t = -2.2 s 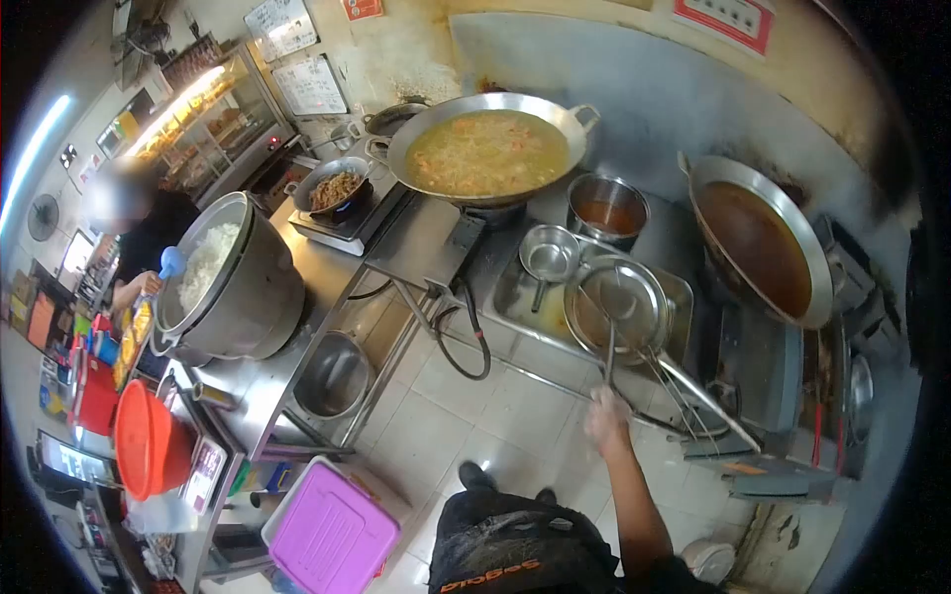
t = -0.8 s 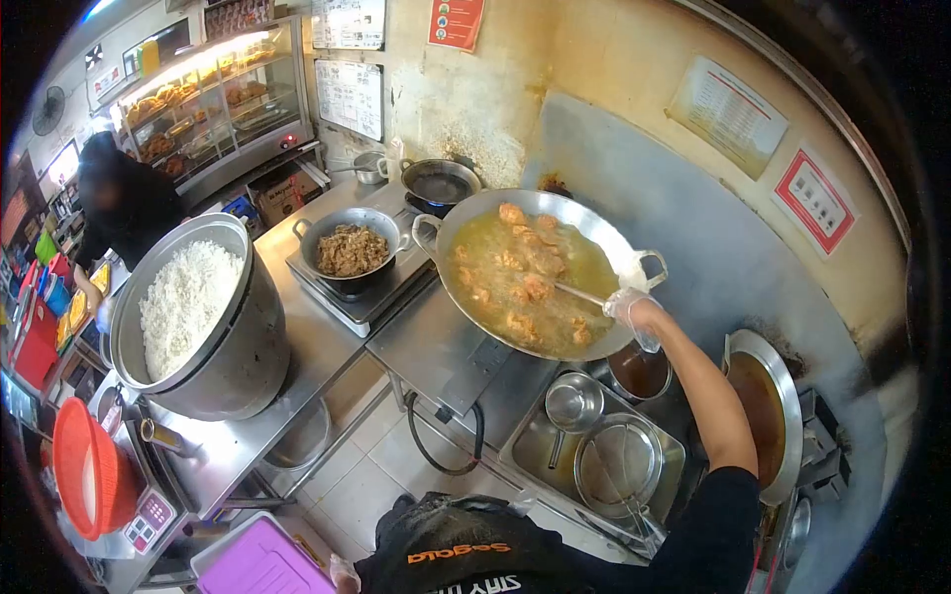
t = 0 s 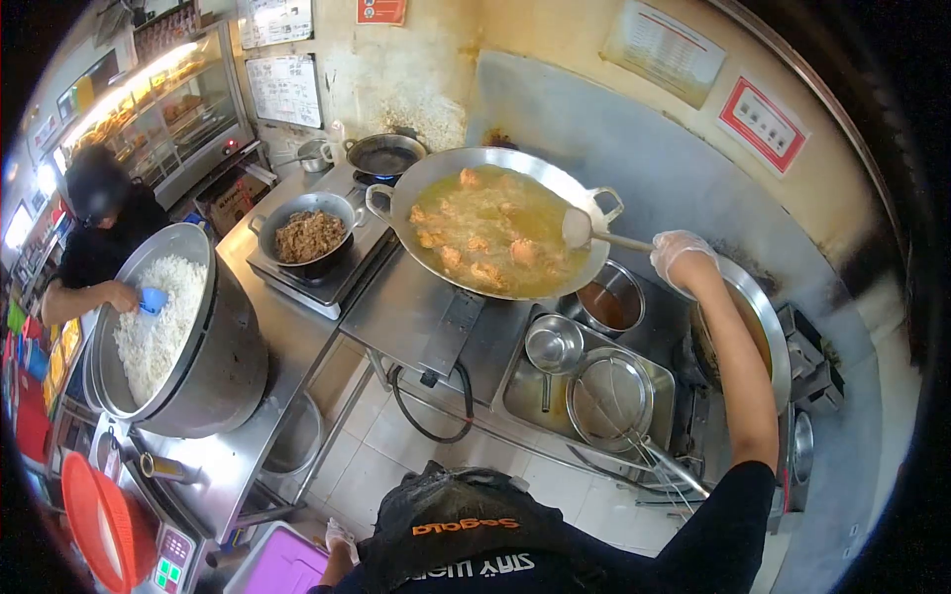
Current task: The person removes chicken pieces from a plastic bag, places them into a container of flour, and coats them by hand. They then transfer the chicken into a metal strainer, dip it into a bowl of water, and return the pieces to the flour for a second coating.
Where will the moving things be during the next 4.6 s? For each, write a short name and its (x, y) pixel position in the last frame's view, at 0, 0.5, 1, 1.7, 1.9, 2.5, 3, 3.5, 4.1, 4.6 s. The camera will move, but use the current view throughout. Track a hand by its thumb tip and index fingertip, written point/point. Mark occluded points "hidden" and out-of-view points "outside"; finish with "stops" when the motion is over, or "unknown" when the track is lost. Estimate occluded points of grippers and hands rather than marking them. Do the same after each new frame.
long-handled metal spatula: (612, 239) (554, 275) (575, 229) (644, 408) (618, 433) (612, 451) stops
red-handled fryer basket with food: hidden hidden hidden (790, 461) (790, 461) (790, 461) (792, 448) (800, 441) (794, 440) (790, 442)
left hand: (343, 529)/(340, 516) (335, 494)/(338, 487) (338, 490)/(342, 480) (364, 484)/(367, 480) (395, 507)/(394, 503) (481, 519)/(475, 517) (564, 533)/(551, 530) (608, 569)/(593, 565) (622, 567)/(609, 560) (610, 559)/(597, 556)
right hand: (660, 246)/(663, 247) (595, 284)/(597, 287) (630, 270)/(639, 273) (659, 463)/(661, 454) (614, 479)/(617, 470) (663, 550)/(660, 545) (794, 493)/(792, 495) (797, 478)/(797, 481) (788, 481)/(789, 483) (790, 480)/(788, 485)

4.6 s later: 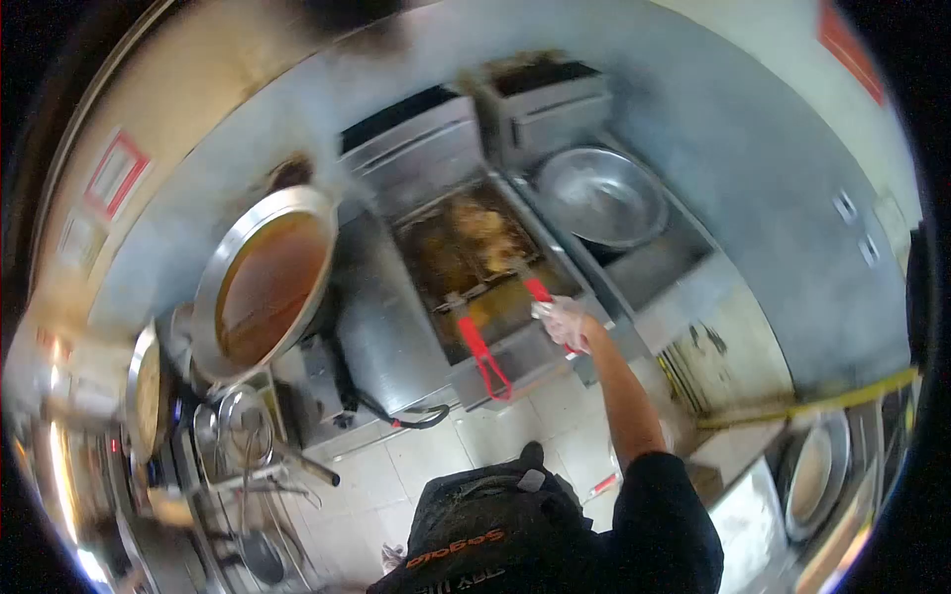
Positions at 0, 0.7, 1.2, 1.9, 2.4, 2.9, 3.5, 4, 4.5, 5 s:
red-handled fryer basket with food: (499, 247) (521, 267) stops
rectangular tray of white flour: (747, 527) (747, 527) (727, 549) (724, 543) (731, 556) stops
left hand: (382, 535)/(388, 531) (522, 471)/(527, 457) (716, 524)/(712, 514) (720, 512)/(717, 506) (773, 572)/(784, 535) unknown
right hand: (538, 301)/(543, 311) (727, 591)/(727, 589) outside outside unknown

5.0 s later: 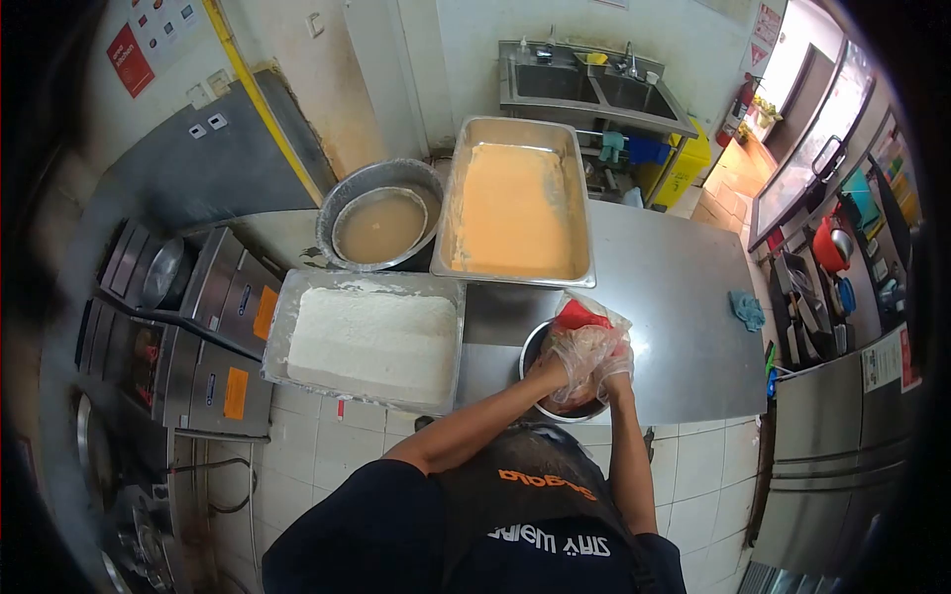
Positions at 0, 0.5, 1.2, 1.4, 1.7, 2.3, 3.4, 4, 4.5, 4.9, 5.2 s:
clear plastic bag of raw chicken: (584, 353) (587, 359) (584, 357) (587, 358) (578, 361) (573, 350) (581, 350) (570, 340) stops
small curved raw chicken piece: hidden hidden hidden hidden hidden hidden hidden (612, 345) (372, 430) (380, 348) (373, 353)
left hand: (610, 341)/(606, 341) (608, 335)/(606, 334) (591, 344)/(595, 319) (588, 342)/(596, 328) (561, 349)/(577, 329) (564, 338)/(559, 330) (562, 327)/(583, 335) (497, 343)/(500, 340) (261, 350)/(273, 347) (253, 347)/(264, 347) (269, 355)/(279, 354)
right hand: (601, 337)/(601, 332) (606, 338)/(615, 325) (595, 344)/(604, 343) (609, 327)/(612, 329) (602, 323)/(605, 325) (597, 346)/(607, 344) (588, 365)/(592, 347) (616, 346)/(615, 334) (302, 331)/(302, 302) (352, 337)/(349, 333) (596, 343)/(599, 342)

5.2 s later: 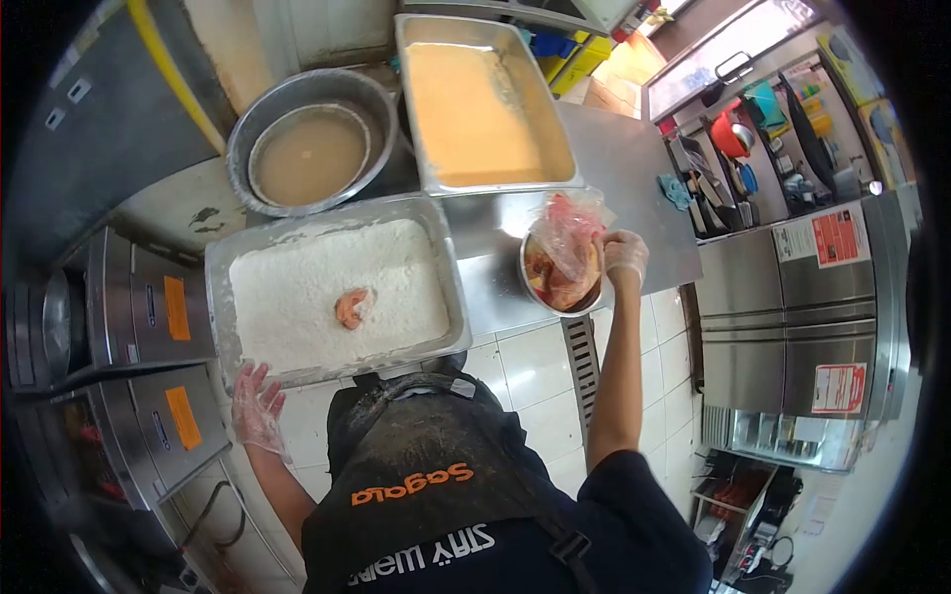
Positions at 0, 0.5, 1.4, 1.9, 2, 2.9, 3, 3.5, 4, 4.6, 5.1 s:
clear plastic bag of raw chicken: (569, 241) (570, 240) (601, 255) (588, 249) (590, 252) (599, 251) (601, 254) (604, 257) (593, 253) stops
raw chicken piece: hidden hidden (615, 276) (582, 278) (583, 279) (592, 278) (589, 277) (626, 277) (608, 277) (497, 279) (368, 322)
raw chicken piece: hidden hidden hidden hidden hidden hidden hidden hidden (559, 280) (403, 277) (329, 299)
left hand: (243, 369)/(248, 359) (323, 321)/(319, 308) (398, 290)/(395, 275) (603, 290)/(603, 257) (586, 290)/(584, 250) (588, 292)/(594, 250) (591, 293)/(597, 249) (569, 250)/(572, 233) (557, 281)/(565, 256) (409, 277)/(406, 277) (333, 310)/(332, 304)
right hand: (604, 240)/(604, 239) (575, 245)/(579, 237) (630, 257)/(639, 258) (600, 266)/(602, 269) (609, 266)/(609, 270) (607, 273)/(615, 265) (596, 275)/(609, 262) (631, 280)/(633, 279) (613, 274)/(615, 269) (512, 283)/(509, 284) (490, 251)/(492, 244)

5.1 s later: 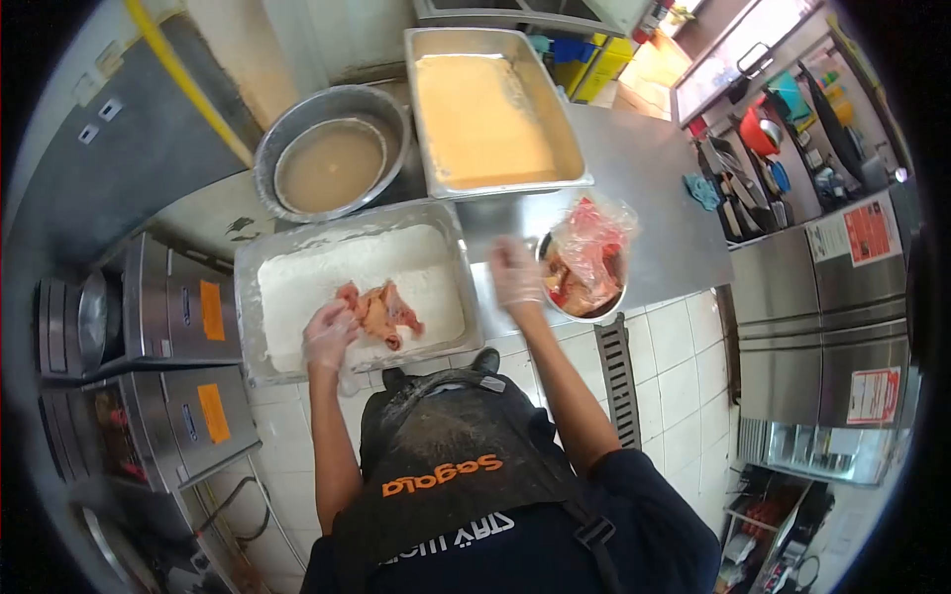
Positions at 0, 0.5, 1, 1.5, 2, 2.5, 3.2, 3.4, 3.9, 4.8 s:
clear plastic bag of raw chicken: (591, 247) (609, 253) (431, 253) (175, 367) (204, 350) (190, 342) (204, 332) (208, 333) (158, 329) (191, 330)
raw chicken piece: hidden hidden hidden hidden hidden hidden hidden hidden (221, 316) (341, 303)
left hand: (346, 308)/(346, 303) (479, 270)/(487, 273) (453, 300)/(491, 252) (218, 347)/(229, 303) (249, 329)/(259, 303) (217, 323)/(228, 291) (267, 305)/(263, 280) (287, 304)/(273, 284) (202, 328)/(210, 285) (210, 330)/(218, 295)
right hand: (495, 250)/(498, 243) (610, 251)/(612, 249) (431, 301)/(428, 280) (225, 358)/(225, 336) (226, 352)/(231, 336) (269, 284)/(268, 267) (253, 316)/(244, 294) (263, 321)/(256, 299) (218, 335)/(201, 306) (339, 284)/(343, 278)

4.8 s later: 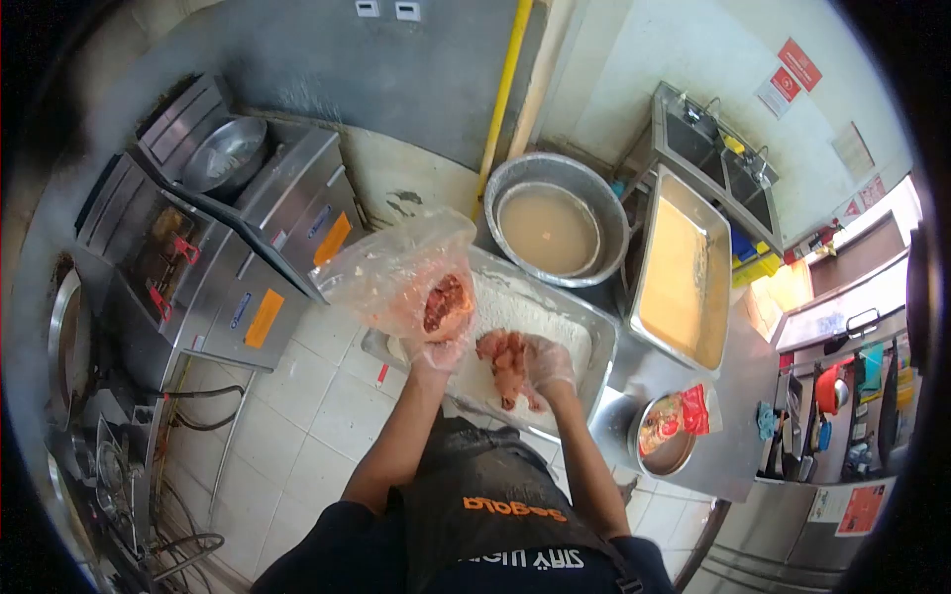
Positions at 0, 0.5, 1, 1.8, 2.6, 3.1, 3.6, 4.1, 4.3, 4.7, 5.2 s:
clear plastic bag of raw chicken: (412, 282) (433, 266) (435, 270) (480, 299) (470, 281) (449, 273) (498, 279) (471, 289) (479, 289) (529, 305) (671, 384)
raw chicken piece: (446, 304) (470, 298) (473, 294) (503, 318) (541, 329) (526, 344) stops
raw chicken piece: hidden hidden hidden hidden hidden hidden hidden hidden (483, 308) (586, 323) (592, 384)
left hand: (407, 289)/(433, 267) (434, 289)/(459, 268) (452, 294)/(467, 273) (483, 327)/(500, 306) (476, 307)/(484, 282) (448, 293)/(461, 276) (511, 334)/(514, 313) (463, 286)/(480, 290) (469, 287)/(495, 279) (513, 287)/(538, 288) (669, 376)/(677, 385)
right hand: (526, 337)/(528, 333) (453, 315)/(462, 271) (449, 321)/(456, 274) (497, 341)/(498, 304) (578, 341)/(552, 314) (543, 341)/(547, 333) (495, 317)/(499, 275) (457, 322)/(455, 308) (489, 302)/(487, 276) (587, 319)/(585, 303) (682, 421)/(683, 412)

